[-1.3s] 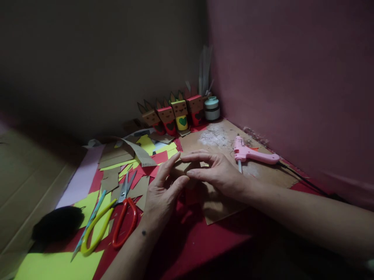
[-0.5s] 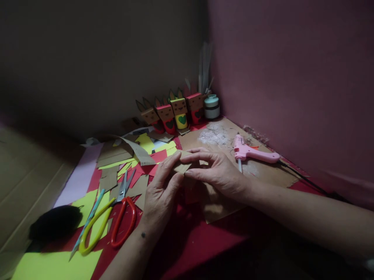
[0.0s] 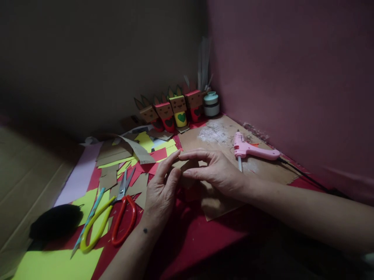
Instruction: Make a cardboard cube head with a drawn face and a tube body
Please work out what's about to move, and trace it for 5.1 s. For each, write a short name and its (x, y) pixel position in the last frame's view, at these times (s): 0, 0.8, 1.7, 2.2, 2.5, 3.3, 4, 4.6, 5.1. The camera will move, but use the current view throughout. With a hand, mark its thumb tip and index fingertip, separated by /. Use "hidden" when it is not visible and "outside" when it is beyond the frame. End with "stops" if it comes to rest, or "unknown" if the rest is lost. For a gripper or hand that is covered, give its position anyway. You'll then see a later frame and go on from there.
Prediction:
small cardboard box: (186, 170) (188, 173) (187, 172) (186, 167) (184, 164) (177, 160) (186, 157) (185, 168) (185, 167)
left hand: (179, 165)/(178, 152) (178, 163)/(177, 150) (176, 162)/(172, 147) (180, 165)/(172, 148) (171, 162)/(163, 149) (171, 160)/(170, 154) (183, 170)/(172, 149) (189, 177)/(187, 187) (186, 178)/(184, 189)
right hand: (182, 174)/(177, 159) (182, 171)/(177, 157) (183, 172)/(178, 156) (183, 170)/(178, 148) (188, 168)/(183, 142) (189, 165)/(185, 146) (186, 173)/(185, 138) (193, 175)/(178, 149) (193, 168)/(173, 155)

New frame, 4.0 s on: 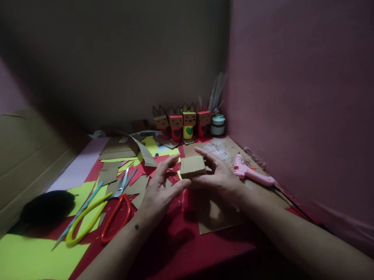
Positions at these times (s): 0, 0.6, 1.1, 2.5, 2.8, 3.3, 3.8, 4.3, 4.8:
small cardboard box: (192, 166) (190, 176) (190, 175) (192, 173) (191, 176) (194, 170) (199, 169) (186, 167) (186, 167)
left hand: (189, 178)/(181, 157) (193, 185)/(190, 194) (189, 185)/(186, 196) (181, 174)/(181, 186) (189, 183)/(189, 191) (165, 165)/(166, 175) (187, 171)/(182, 167) (183, 174)/(173, 158) (189, 180)/(175, 153)
right hand: (191, 180)/(193, 149) (195, 185)/(188, 157) (196, 178)/(183, 162) (201, 183)/(190, 160) (198, 183)/(189, 161) (192, 182)/(196, 153) (196, 169)/(198, 159) (195, 178)/(190, 157) (194, 183)/(191, 157)

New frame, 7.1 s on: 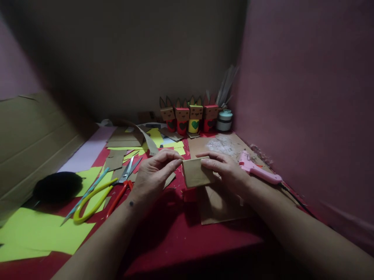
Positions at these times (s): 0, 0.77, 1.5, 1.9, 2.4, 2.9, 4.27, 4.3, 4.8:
small cardboard box: (198, 172) (195, 170) (198, 167) (201, 165) (201, 163) (202, 162) (201, 167) stops
scissors with yellow and red handles: (117, 185) (117, 185) (117, 185) (117, 185) (109, 190) (141, 198) (163, 198) (164, 198) (141, 190)
left hand: (182, 161)/(182, 163) (177, 163)/(182, 166) (196, 180)/(193, 148) (134, 181)/(129, 176) (102, 190)/(99, 190) (142, 215)/(150, 182) (157, 211)/(167, 179) (157, 211)/(167, 180) unknown
right hand: (199, 161)/(195, 160) (197, 164)/(198, 155) (204, 167)/(197, 151) (207, 167)/(198, 149) (209, 170)/(197, 149) (209, 170)/(201, 147) (204, 177)/(199, 149) stops

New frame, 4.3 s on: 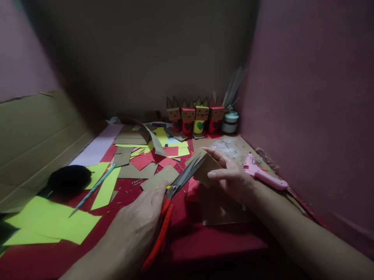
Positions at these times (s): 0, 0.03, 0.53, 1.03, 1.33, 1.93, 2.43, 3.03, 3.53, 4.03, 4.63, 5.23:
small cardboard box: (206, 168) (206, 168) (204, 166) (204, 165) (203, 164) (205, 168) (209, 163) (208, 164) (207, 157) (207, 162) stops
scissors with yellow and red handles: (167, 196) (167, 196) (145, 187) (128, 179) (120, 176) (120, 172) stops
right hand: (208, 178)/(204, 150) (208, 177)/(204, 150) (208, 175)/(204, 151) (208, 172)/(204, 147) (209, 161)/(206, 153) (207, 156)/(201, 162) (226, 135)/(222, 142) (208, 158)/(208, 145) (214, 158)/(208, 150) (213, 169)/(206, 147) (205, 173)/(202, 150) (204, 171)/(206, 144)

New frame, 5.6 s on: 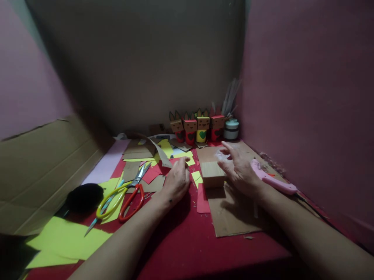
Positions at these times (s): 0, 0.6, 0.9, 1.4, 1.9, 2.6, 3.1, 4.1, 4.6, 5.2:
white pen with pink band: hidden hidden hidden hidden hidden hidden hidden (227, 92) (199, 181) (237, 202)
small white pen cap: hidden hidden hidden hidden hidden hidden hidden hidden (199, 157) (208, 172)
left hand: (190, 169)/(192, 163) (185, 168)/(182, 159) unknown
right hand: (219, 161)/(219, 142) (226, 155)/(224, 140) (234, 148)/(232, 136) (233, 149)/(230, 141) (246, 109)/(243, 106) (223, 111)/(224, 108) (224, 119)/(224, 116) (231, 77)/(229, 80) (194, 144)/(192, 146) (213, 196)/(216, 200)

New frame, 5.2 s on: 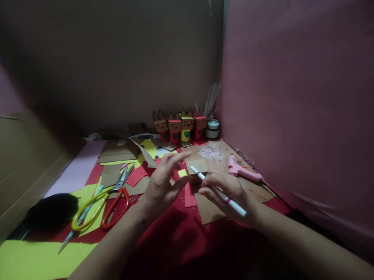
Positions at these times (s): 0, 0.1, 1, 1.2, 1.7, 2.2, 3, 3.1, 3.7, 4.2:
small cardboard box: (197, 170) (197, 170) (197, 170) (198, 170) (189, 170) (161, 151) (183, 167) (189, 171) (194, 175) (194, 175)
white pen with pink band: (219, 192) (226, 193) (216, 166) (214, 165) (235, 159) (177, 241) (234, 169) (228, 176) (224, 189) (226, 191)
small white pen cap: (194, 170) hidden hidden hidden (164, 226) hidden hidden hidden hidden hidden
left hand: (188, 174)/(191, 158) (196, 185)/(203, 178) (182, 179)/(183, 171) (195, 179)/(192, 165) (190, 172)/(182, 159) (163, 153)/(161, 150) (182, 169)/(175, 153) (188, 172)/(181, 157) (193, 179)/(186, 161) (193, 180)/(189, 162)
right hand: (200, 189)/(203, 193) (204, 191)/(205, 201) (205, 176)/(203, 159) (204, 174)/(203, 160) (210, 149)/(206, 152) (166, 236)/(162, 241) (209, 160)/(204, 155) (204, 166)/(202, 160) (199, 180)/(199, 178) (197, 181)/(200, 182)

